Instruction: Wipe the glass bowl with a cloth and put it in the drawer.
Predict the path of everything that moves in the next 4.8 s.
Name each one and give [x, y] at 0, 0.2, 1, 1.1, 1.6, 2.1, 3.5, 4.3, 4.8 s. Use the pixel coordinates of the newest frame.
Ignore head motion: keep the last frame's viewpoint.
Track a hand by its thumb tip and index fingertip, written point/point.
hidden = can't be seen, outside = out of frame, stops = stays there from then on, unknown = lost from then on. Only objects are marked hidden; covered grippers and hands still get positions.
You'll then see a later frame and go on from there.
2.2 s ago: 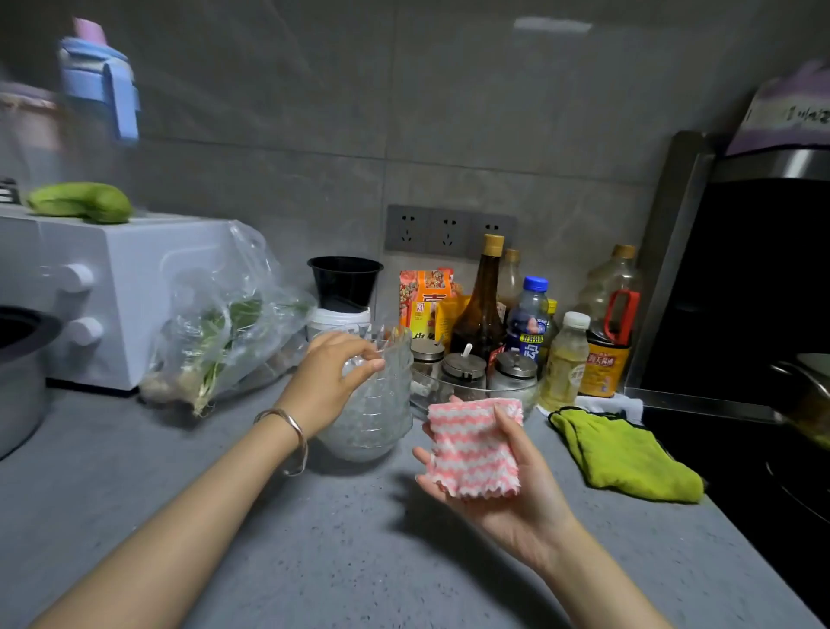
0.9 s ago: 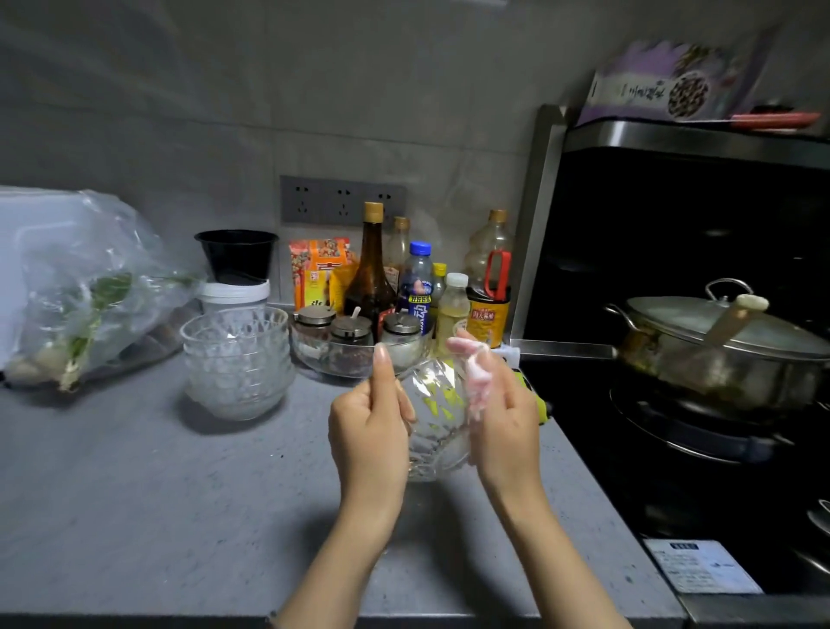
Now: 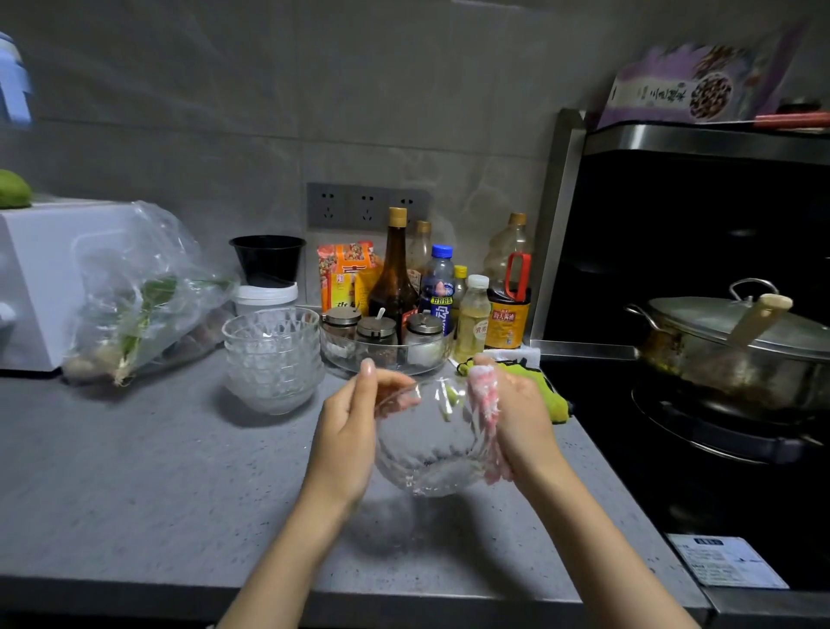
pink and white striped cloth: [486, 412] [455, 416] [424, 417] [398, 438] [488, 423] [470, 418] [480, 417] [448, 410] [461, 407]
clear cut-glass bowl: [434, 436] [429, 445] [406, 424] [404, 433] [420, 434] [427, 450] [430, 439] [403, 439] [397, 432]
left hand: [371, 362]/[415, 386] [416, 358]/[394, 432] [366, 344]/[397, 420] [379, 352]/[418, 402] [345, 352]/[371, 379] [401, 349]/[378, 435] [365, 341]/[416, 383] [344, 367]/[357, 446] [321, 369]/[332, 440]
right hand: [474, 357]/[477, 403] [448, 352]/[460, 429] [436, 374]/[416, 324] [406, 383]/[385, 337] [473, 361]/[443, 381] [476, 366]/[444, 416] [466, 342]/[472, 427] [461, 370]/[433, 331] [457, 349]/[416, 358]

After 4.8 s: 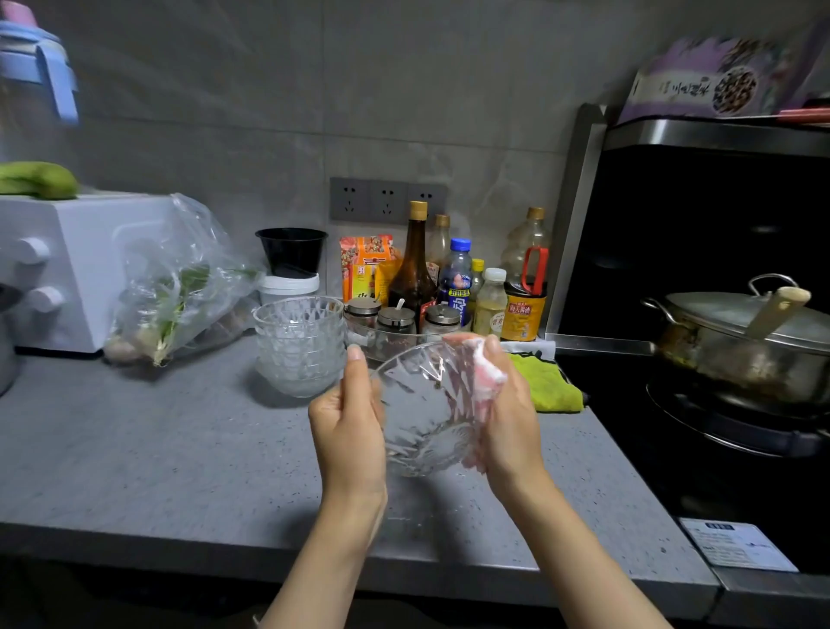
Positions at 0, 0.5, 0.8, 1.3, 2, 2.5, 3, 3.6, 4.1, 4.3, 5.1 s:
pink and white striped cloth: [484, 386] [504, 395] [478, 403] [485, 383] [512, 416] [500, 430] [454, 468] [437, 481] [449, 468] [456, 462] [469, 439]
clear cut-glass bowl: [424, 407] [448, 415] [442, 427] [440, 410] [451, 415] [437, 429] [418, 402] [425, 423] [431, 430] [430, 445] [440, 450]
left hand: [355, 347]/[366, 411] [401, 324]/[446, 362] [427, 337]/[404, 420] [390, 344]/[389, 423] [405, 339]/[410, 415] [414, 409]/[439, 406] [384, 385]/[399, 363] [379, 394]/[398, 373] [391, 401]/[406, 386] [390, 408]/[410, 394] [425, 422]/[426, 392]
right hand: [480, 332]/[441, 341] [499, 321]/[486, 397] [489, 353]/[443, 366] [497, 340]/[467, 311] [504, 349]/[476, 368] [505, 370]/[486, 431] [436, 493]/[417, 424] [434, 542]/[407, 472] [403, 573]/[379, 457] [450, 544]/[418, 486] [482, 491]/[454, 466]

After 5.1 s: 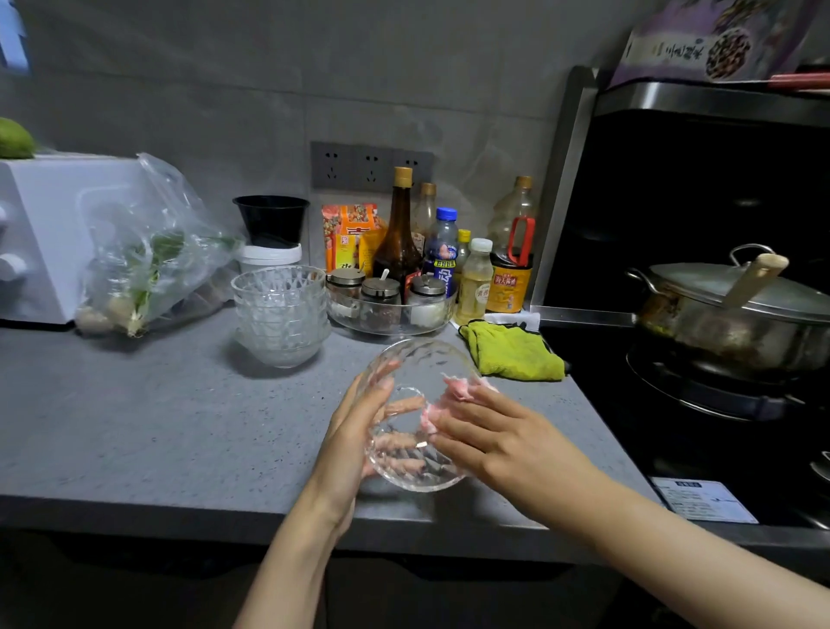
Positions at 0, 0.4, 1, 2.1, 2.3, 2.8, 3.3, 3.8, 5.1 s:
pink and white striped cloth: [451, 405] [417, 464] [420, 449] [427, 457] [447, 426] [420, 462] [415, 455] [454, 390] [432, 415]
clear cut-glass bowl: [421, 414] [429, 424] [429, 409] [437, 398] [426, 422] [425, 420] [425, 400] [443, 440] [424, 418]
left hand: [406, 386]/[408, 358] [392, 397]/[404, 371] [403, 386]/[400, 359] [429, 398]/[422, 355] [400, 388]/[415, 359] [407, 403]/[409, 367] [408, 383]/[396, 348] [405, 377]/[440, 379] [375, 374]/[411, 363]
right hand: [463, 454]/[436, 431] [416, 493]/[392, 480] [418, 473]/[401, 458] [402, 473]/[380, 444] [468, 469]/[439, 455] [431, 496]/[404, 477] [399, 483]/[377, 477] [496, 442]/[432, 399] [394, 514]/[425, 429]

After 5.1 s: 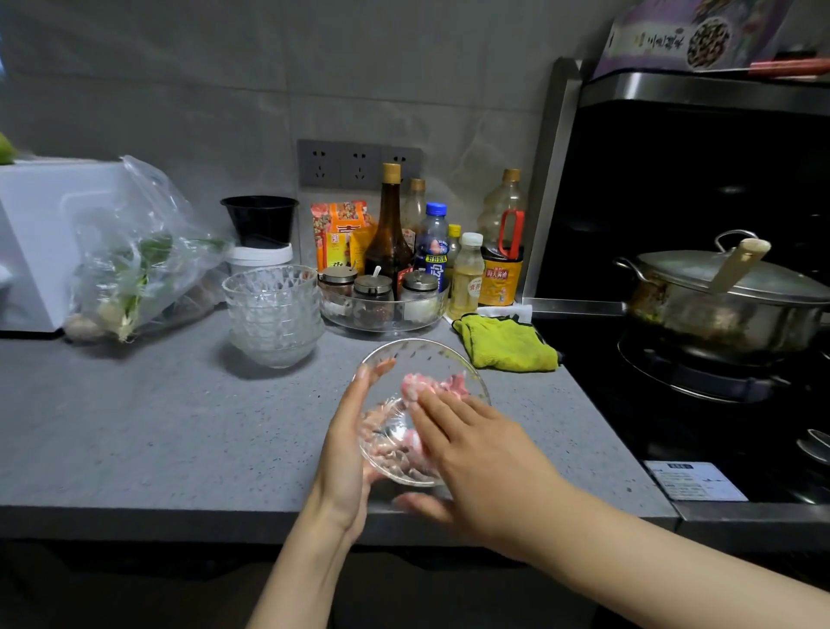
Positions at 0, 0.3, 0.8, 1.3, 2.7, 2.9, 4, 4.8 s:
pink and white striped cloth: [428, 409] [401, 415] [428, 438] [470, 394] [411, 385] [420, 377] [427, 363] [562, 460]
clear cut-glass bowl: [420, 411] [426, 411] [420, 417] [421, 428] [397, 356] [391, 360] [409, 359] [491, 420]
left hand: [370, 370]/[405, 357] [377, 369]/[416, 360] [388, 351]/[404, 341] [383, 378]/[429, 369] [337, 324]/[393, 337] [332, 308]/[377, 328] [351, 334]/[405, 335] [442, 361]/[437, 418]
right hand: [394, 507]/[421, 422] [398, 511]/[386, 417] [412, 475]/[423, 462] [442, 417]/[428, 401] [393, 397]/[392, 323] [413, 379]/[419, 305] [417, 365]/[409, 314] [590, 425]/[574, 378]

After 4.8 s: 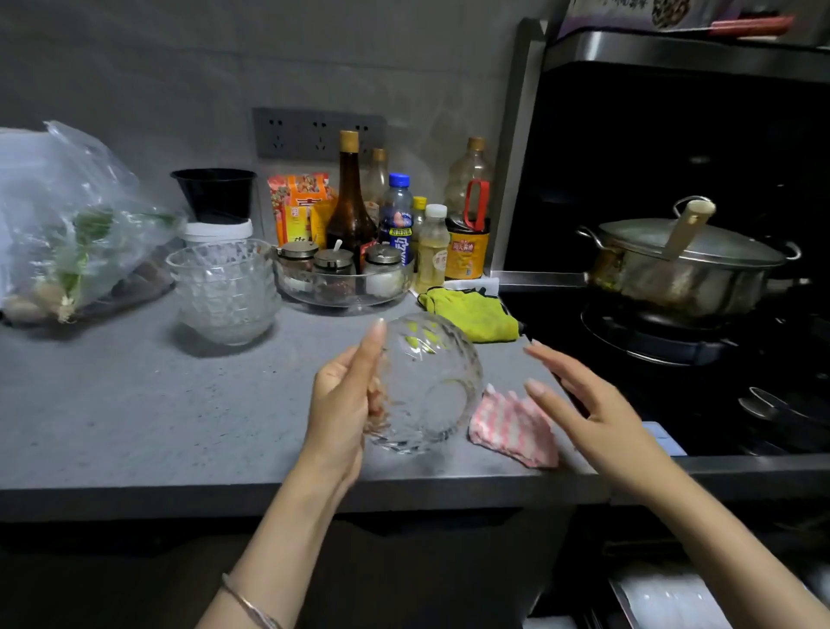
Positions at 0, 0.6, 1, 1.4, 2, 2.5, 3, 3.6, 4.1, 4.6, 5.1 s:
pink and white striped cloth: [514, 427] [514, 427] [514, 427] [514, 427] [514, 427] [514, 427] [514, 427] [465, 398] [336, 332] [319, 321] [373, 306]
clear cut-glass bowl: [420, 383] outside outside outside outside outside outside hidden hidden hidden hidden
clear cut-glass bowl: [222, 275] [222, 275] [222, 275] [222, 275] [222, 275] [222, 275] [222, 275] [222, 275] [222, 275] [240, 277] [257, 239]
left hand: [379, 328]/[372, 384] [779, 568]/[765, 579] outside/[663, 573] outside/[659, 590] outside/[658, 596] outside/[723, 596] [555, 460]/[555, 436] [454, 364]/[467, 408] [320, 292]/[334, 281] [244, 272]/[243, 268] [244, 214]/[248, 228]
right hand: [528, 386]/[517, 342] outside outside outside outside [760, 606]/[743, 580] [593, 464]/[590, 406] [468, 405]/[470, 396] [335, 282]/[297, 297] [316, 283]/[289, 303] [379, 264]/[357, 279]

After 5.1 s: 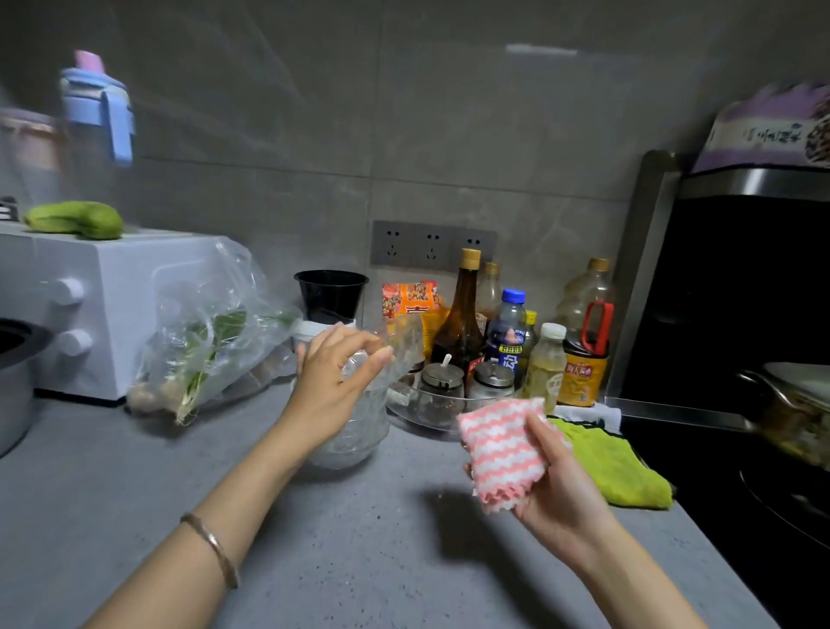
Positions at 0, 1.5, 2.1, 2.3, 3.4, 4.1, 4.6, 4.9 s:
pink and white striped cloth: [503, 451] [595, 476] [587, 488] [583, 484] [533, 502] [567, 488] [584, 502] [597, 500]
clear cut-glass bowl: [379, 357] [530, 497] [510, 512] [513, 516] [476, 506] [491, 512] [521, 530] [504, 515]
left hand: [392, 348]/[389, 359] [519, 438]/[544, 532] [465, 448]/[477, 488] [449, 437]/[493, 473] [464, 434]/[491, 525] [438, 457]/[455, 548] [508, 430]/[539, 522] [456, 429]/[479, 548]
right hand: [526, 411]/[490, 420] [620, 429]/[591, 389] [595, 440]/[534, 479] [582, 421]/[594, 533] [510, 502]/[497, 414] [572, 430]/[521, 445] [572, 427]/[594, 554] [624, 440]/[544, 460]

